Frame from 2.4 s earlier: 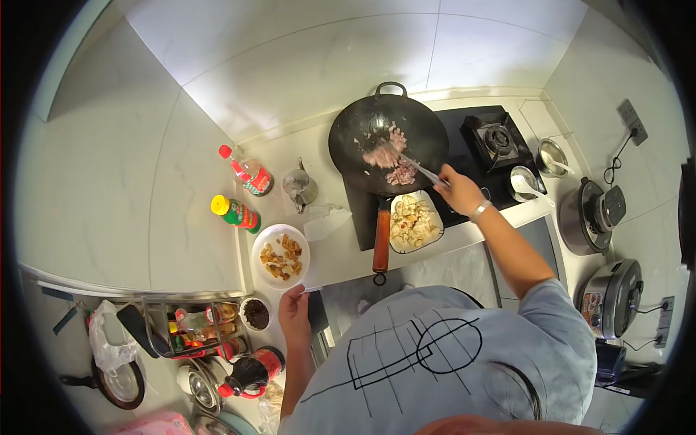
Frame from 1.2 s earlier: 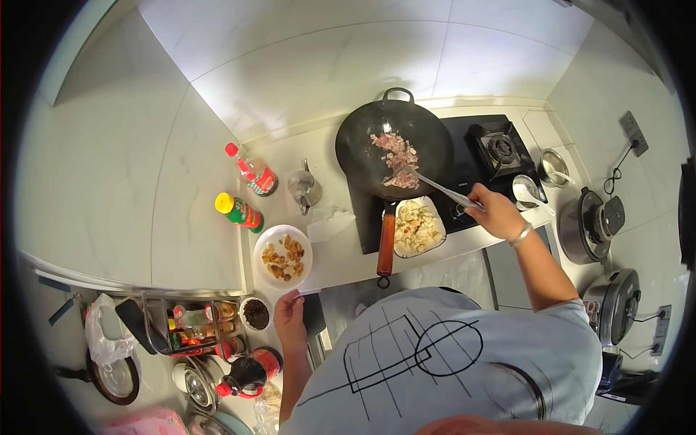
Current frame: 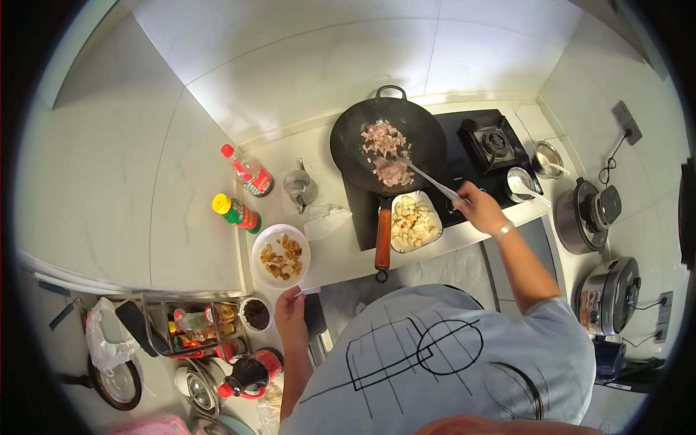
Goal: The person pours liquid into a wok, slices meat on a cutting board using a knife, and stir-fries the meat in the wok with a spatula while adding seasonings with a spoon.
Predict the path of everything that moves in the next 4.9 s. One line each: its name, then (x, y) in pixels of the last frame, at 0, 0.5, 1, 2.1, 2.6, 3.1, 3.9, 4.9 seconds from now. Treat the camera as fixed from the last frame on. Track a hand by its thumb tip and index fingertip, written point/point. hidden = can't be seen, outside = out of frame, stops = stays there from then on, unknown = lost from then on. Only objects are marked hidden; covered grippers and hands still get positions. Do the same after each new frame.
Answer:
metal spatula: (422, 174) (433, 186) (425, 169) (425, 182) (419, 189) (388, 195) (376, 205) (376, 205)
left hand: (300, 297)/(297, 289) (305, 295)/(301, 286) (302, 295)/(300, 286) (301, 286)/(299, 276) (298, 284)/(297, 275) (313, 271)/(314, 264) (400, 235)/(383, 218) outside
right hand: (454, 202)/(461, 195) (467, 209)/(473, 201) (452, 193)/(460, 184) (451, 209)/(461, 204) (438, 219)/(448, 212) (392, 244)/(401, 218) (533, 230)/(534, 230) (451, 326)/(457, 315)

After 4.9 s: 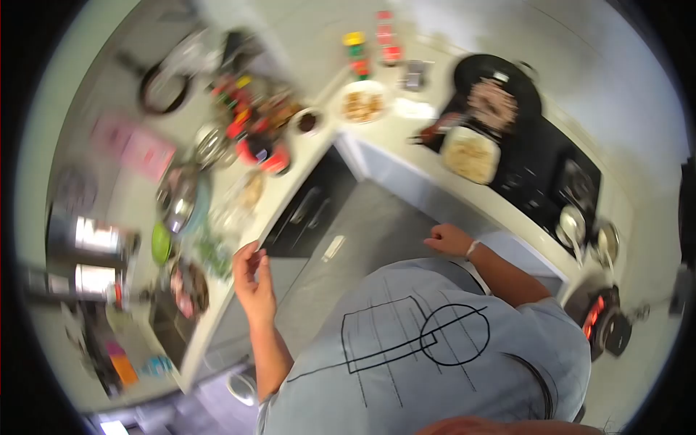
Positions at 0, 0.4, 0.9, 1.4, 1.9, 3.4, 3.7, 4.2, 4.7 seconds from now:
left hand: (264, 260)/(257, 246) (211, 330)/(204, 323) (192, 327)/(190, 325) (171, 293)/(169, 295) (183, 300)/(181, 297) (182, 289)/(179, 286) stops
right hand: (425, 244)/(437, 244) (280, 281)/(289, 274) (207, 288)/(201, 285) (191, 303)/(187, 292) (196, 297)/(197, 289) (187, 304)/(194, 302) (190, 305)/(196, 303) (187, 299)/(195, 298) (192, 301)/(201, 301)

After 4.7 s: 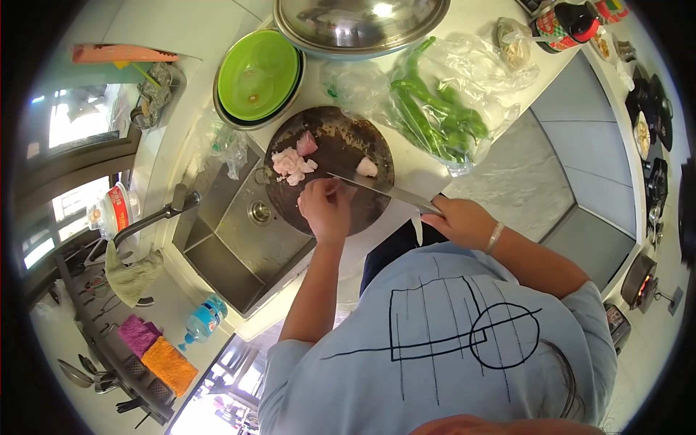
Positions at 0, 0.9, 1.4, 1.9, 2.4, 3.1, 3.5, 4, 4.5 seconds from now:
steel cleaver: (383, 189) (422, 178) (406, 176) (396, 173) (403, 165) (399, 175) (404, 172) (395, 179) (394, 186)
pale strip of pork fat: (367, 167) (367, 167) (358, 160) (360, 158) (354, 157) (358, 151) (359, 148) (361, 152) (363, 154)
left hand: (340, 189)/(335, 183) (366, 187)/(362, 182) (366, 172)/(350, 164) (358, 174)/(348, 168) (353, 165)/(348, 160) (350, 155)/(347, 152) (352, 150)/(348, 153) (353, 153)/(353, 154) (357, 151)/(355, 153)
right hand: (424, 219)/(438, 215) (462, 220)/(470, 223) (439, 208)/(448, 211) (433, 214)/(449, 219) (438, 217)/(452, 226) (433, 220)/(445, 227) (434, 219)/(446, 226) (422, 224)/(433, 224) (422, 231)/(435, 234)

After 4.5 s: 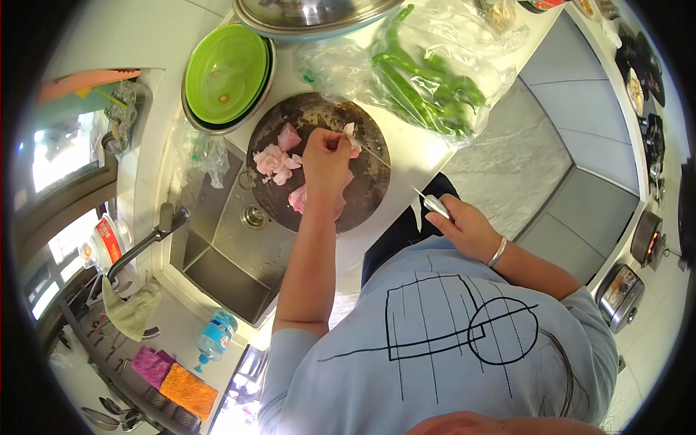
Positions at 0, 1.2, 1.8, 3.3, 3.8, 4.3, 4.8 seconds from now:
steel cleaver: (391, 170) (376, 169) (351, 134) (368, 172) (346, 156) (390, 163) (414, 138)
pale strip of pork fat: (351, 139) (360, 138) (357, 132) (367, 133) stops
small scrap of pork: hidden hidden hidden (353, 148) (352, 144) (323, 148) (309, 136)
left hand: (345, 137)/(343, 140) (356, 137)/(347, 148) (353, 150)/(347, 151) (359, 158)/(349, 148) (355, 158)/(350, 150) (319, 149)/(319, 142) (355, 147)/(346, 116)
right hand: (430, 216)/(444, 217) (401, 230)/(407, 235) (380, 185)/(391, 191) (412, 225)/(427, 217) (392, 202)/(410, 194) (433, 209)/(439, 215) (459, 199)/(465, 207)

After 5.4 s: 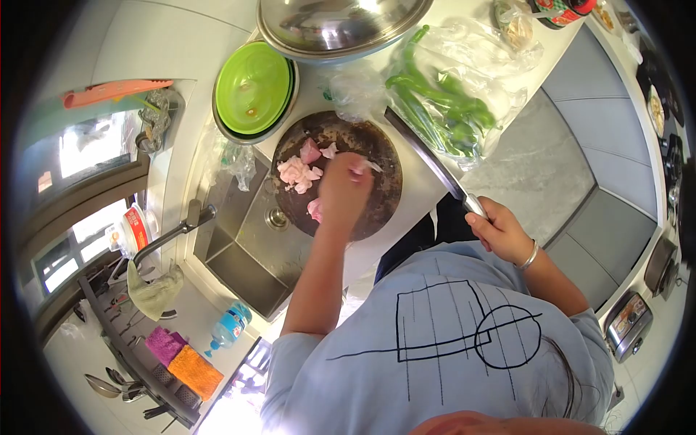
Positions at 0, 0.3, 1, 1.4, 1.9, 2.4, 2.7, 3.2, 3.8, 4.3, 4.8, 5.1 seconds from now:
steel cleaver: (428, 157) (415, 163) (398, 175) (402, 175) (402, 177) (400, 180) (402, 177) (402, 178) (401, 177) (384, 188) (396, 192) (393, 186)
large slab of raw pork: (322, 208) (322, 208) (338, 207) (330, 217) (337, 213) (348, 215) (327, 248) (342, 193) (348, 207) (365, 201) (362, 203) (359, 199)
pale strip of pork fat: (364, 165) (287, 177) hidden hidden hidden hidden hidden hidden hidden hidden hidden hidden
left hand: (362, 170)/(354, 161) (294, 182)/(284, 172) (345, 221)/(329, 214) (336, 230)/(325, 221) (335, 228)/(317, 206) (354, 229)/(341, 218) (333, 246)/(316, 226) (349, 196)/(330, 170) (349, 198)/(341, 190) (361, 183)/(347, 176) (370, 187)/(356, 184) (369, 187)/(361, 188)
right hand: (467, 216)/(475, 226) (460, 218)/(471, 226) (446, 225)/(461, 229) (449, 227)/(465, 231) (449, 230)/(465, 233) (446, 232)/(463, 235) (448, 228)/(463, 233) (448, 229)/(460, 233) (447, 229)/(458, 232) (432, 232)/(441, 227) (451, 225)/(467, 215) (451, 210)/(469, 200)

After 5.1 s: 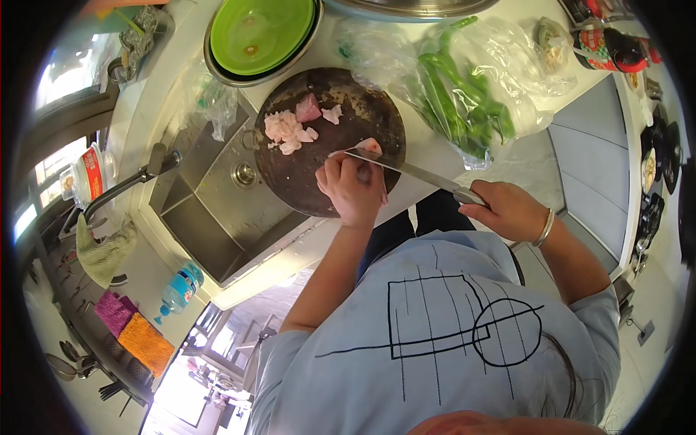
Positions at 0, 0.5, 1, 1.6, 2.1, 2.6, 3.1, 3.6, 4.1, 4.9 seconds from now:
steel cleaver: (405, 171) (383, 161) (337, 162) (338, 163) (411, 174) (397, 171) (403, 176) (372, 157) (382, 159) (396, 183)
large slab of raw pork: (364, 177) (359, 174) (359, 179) (358, 183) (345, 188) (355, 184) (360, 184) (360, 182) (358, 186) (362, 192)
left hand: (370, 164)/(362, 163) (365, 164)/(359, 165) (363, 169)/(356, 168) (368, 170)/(358, 155) (342, 183)/(325, 171) (354, 157)/(346, 149) (366, 158)/(357, 149) (367, 156)/(359, 140) (356, 157)/(347, 147) (367, 163)/(353, 155)
right hand: (464, 212)/(479, 205) (441, 185)/(462, 185) (396, 180)/(420, 175) (393, 189)/(415, 180) (464, 202)/(481, 198) (450, 212)/(464, 211) (448, 226)/(464, 220) (419, 201)/(436, 198) (431, 200)/(447, 197) (442, 230)/(461, 225)

